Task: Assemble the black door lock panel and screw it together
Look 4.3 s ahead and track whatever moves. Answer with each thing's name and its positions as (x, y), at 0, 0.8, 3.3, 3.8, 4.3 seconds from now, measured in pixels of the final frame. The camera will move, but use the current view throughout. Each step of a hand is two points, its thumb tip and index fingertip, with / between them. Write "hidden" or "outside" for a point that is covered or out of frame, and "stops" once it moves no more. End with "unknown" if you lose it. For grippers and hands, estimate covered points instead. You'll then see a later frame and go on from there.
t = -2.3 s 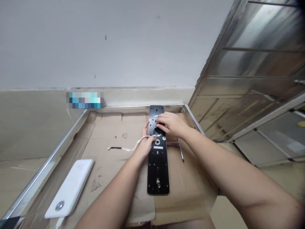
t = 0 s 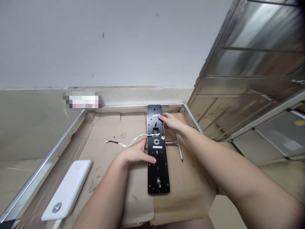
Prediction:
right hand: (157, 116)/(159, 118) (157, 116)/(157, 119) (159, 120)/(158, 121) (160, 121)/(157, 122) (172, 120)/(174, 118)

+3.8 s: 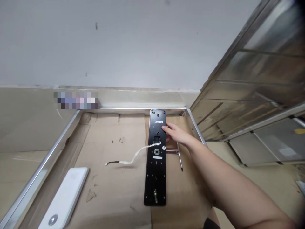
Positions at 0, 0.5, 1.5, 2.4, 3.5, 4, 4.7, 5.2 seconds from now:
screwdriver with purple and red handle: (178, 149) (178, 149) (178, 144) (181, 130) stops
small black screw: (113, 141) hidden hidden (147, 150) (149, 146) (150, 146) (151, 144) (149, 143)
right hand: (162, 126)/(159, 126) (174, 126)/(176, 123) (175, 134)/(173, 123) (191, 118)/(205, 105) (189, 117)/(204, 107) (188, 117)/(203, 109) (190, 117)/(205, 106) (188, 117)/(201, 108)

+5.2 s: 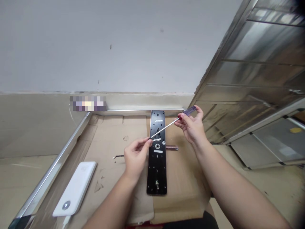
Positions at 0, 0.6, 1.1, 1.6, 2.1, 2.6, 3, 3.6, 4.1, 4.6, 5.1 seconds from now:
screwdriver with purple and red handle: (174, 122) (184, 120) (184, 142) (181, 151) (175, 151) (179, 162) (178, 166) (181, 161) (179, 164) stops
left hand: (151, 142)/(149, 139) (152, 175)/(152, 167) (155, 174)/(153, 157) (158, 165)/(154, 150) stops
right hand: (181, 114)/(193, 107) (188, 114)/(209, 98) (183, 147)/(211, 123) (180, 155)/(199, 139) (176, 157)/(187, 141) (187, 175)/(194, 163) (187, 174)/(190, 168) (185, 169)/(198, 166) (188, 178)/(198, 174) (190, 178)/(201, 177) (195, 180)/(199, 178)

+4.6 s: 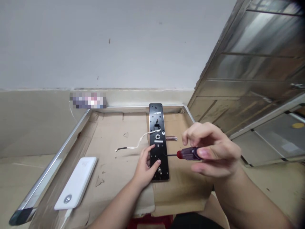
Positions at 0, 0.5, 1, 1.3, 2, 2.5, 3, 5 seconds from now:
right hand: (191, 166)/(201, 163) (195, 167)/(200, 163) (197, 164)/(197, 162) (189, 164)/(201, 162) (193, 159)/(197, 159) (195, 158)/(199, 158) (200, 163)/(198, 160) unknown

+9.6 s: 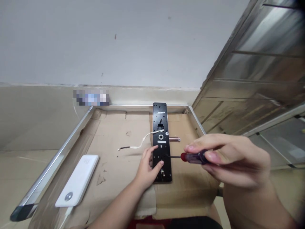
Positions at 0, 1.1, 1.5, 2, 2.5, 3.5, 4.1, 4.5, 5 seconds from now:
screwdriver with purple and red handle: (186, 157) (186, 156) (188, 155) (189, 155) (189, 154) (190, 158) (190, 157) (193, 157) (194, 157)
right hand: (200, 164)/(207, 162) (201, 162)/(212, 166) (204, 165)/(214, 165) (197, 166)/(214, 165) (195, 163)/(212, 162) (209, 181)/(208, 156) (221, 180)/(202, 161) (237, 174)/(207, 154) (250, 173)/(208, 153)

